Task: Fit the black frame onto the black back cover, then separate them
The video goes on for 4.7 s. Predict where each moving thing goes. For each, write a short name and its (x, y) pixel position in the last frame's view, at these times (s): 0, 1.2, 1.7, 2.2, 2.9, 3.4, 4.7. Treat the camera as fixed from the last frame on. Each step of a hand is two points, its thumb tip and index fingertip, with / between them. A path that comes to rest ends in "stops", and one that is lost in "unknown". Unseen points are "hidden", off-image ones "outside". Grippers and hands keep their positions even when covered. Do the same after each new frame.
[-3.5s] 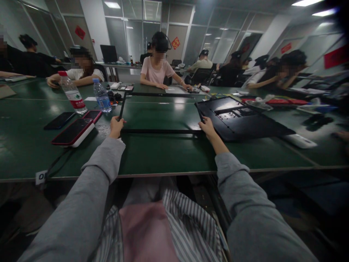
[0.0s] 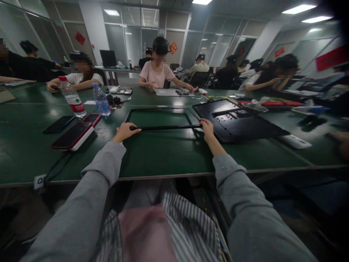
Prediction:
black rectangular frame: (162, 119) (161, 99) (142, 66) (151, 72) (161, 102) (158, 110) (157, 118)
black back cover: (232, 119) (232, 119) (232, 118) (203, 115) (158, 119) stops
left hand: (141, 130)/(137, 129) (137, 117)/(133, 121) (122, 109)/(120, 117) (125, 110)/(122, 116) (133, 120)/(128, 119) (135, 126)/(130, 124) (121, 123)/(119, 122)
right hand: (200, 121)/(200, 120) (226, 120)/(231, 115) (240, 133)/(260, 135) (210, 123)/(217, 114) (194, 120)/(195, 119) (194, 116)/(196, 117) (193, 125)/(195, 118)

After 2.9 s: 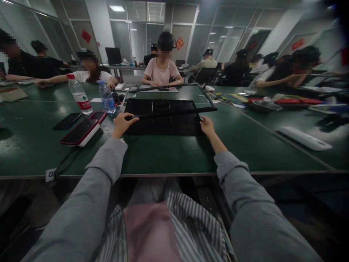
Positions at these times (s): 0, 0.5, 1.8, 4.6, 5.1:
black rectangular frame: (166, 100) (163, 107) (161, 116) hidden (249, 91)
black back cover: (162, 117) (162, 117) (161, 117) (253, 120) (253, 120)
left hand: (138, 118)/(133, 117) (140, 123)/(135, 122) (125, 121)/(124, 120) stops

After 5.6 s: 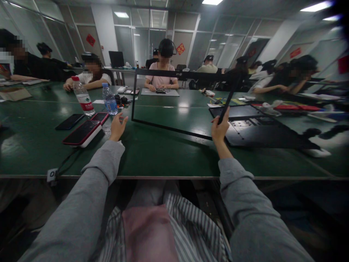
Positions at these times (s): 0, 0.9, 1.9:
black rectangular frame: (180, 100) (165, 121) (165, 125)
left hand: (126, 118)/(122, 113) (127, 125)/(128, 126) (130, 127)/(130, 127)
right hand: (218, 117)/(228, 108) (199, 127)/(201, 122) (203, 130)/(202, 126)

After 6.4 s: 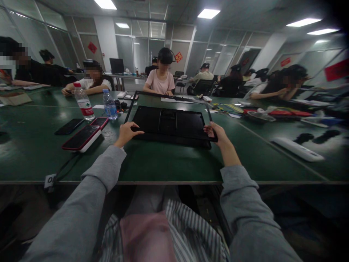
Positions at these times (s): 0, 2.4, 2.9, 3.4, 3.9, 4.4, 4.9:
black rectangular frame: (170, 115) (167, 125) (174, 125) (224, 123) (241, 126) (223, 105) (174, 113)
black back cover: (169, 125) (167, 126) (174, 126) (224, 125) (241, 128) stops
left hand: (143, 131)/(138, 129) (130, 126)/(129, 128) (127, 125)/(128, 127) (125, 126)/(126, 126) (127, 126)/(127, 127) (127, 127)/(127, 126) (129, 121)/(124, 119)
right hand: (209, 121)/(208, 124) (203, 129)/(205, 126) (208, 130)/(209, 123) (241, 140)/(255, 140) (253, 145)/(269, 143) (229, 125)/(244, 112) (209, 123)/(216, 114)

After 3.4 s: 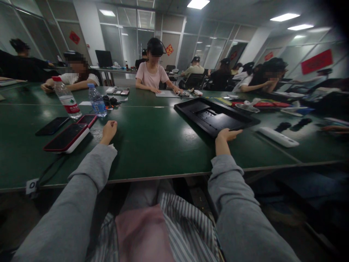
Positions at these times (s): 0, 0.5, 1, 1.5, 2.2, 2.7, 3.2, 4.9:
black rectangular frame: (214, 116) (229, 118) (213, 98) (165, 108) (156, 122) (157, 125) (158, 124) hidden
black back cover: (214, 118) (229, 120) stops
left hand: (116, 123)/(116, 123) (117, 123)/(118, 123) (118, 124)/(117, 122) (119, 117)/(114, 115) (120, 127)/(121, 127) (122, 126)/(119, 123) (138, 137)/(131, 134) unknown
right hand: (229, 131)/(242, 131) (240, 135)/(253, 132) (218, 117)/(232, 104) (199, 116)/(206, 106) (192, 128)/(191, 122) (193, 129)/(191, 124) (218, 115)/(214, 117) (205, 114)/(203, 117)

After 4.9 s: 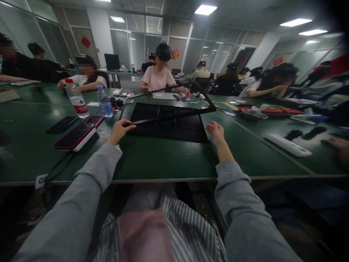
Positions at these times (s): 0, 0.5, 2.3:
right hand: (211, 119)/(209, 121) (202, 127)/(202, 121) (199, 127)/(200, 120)

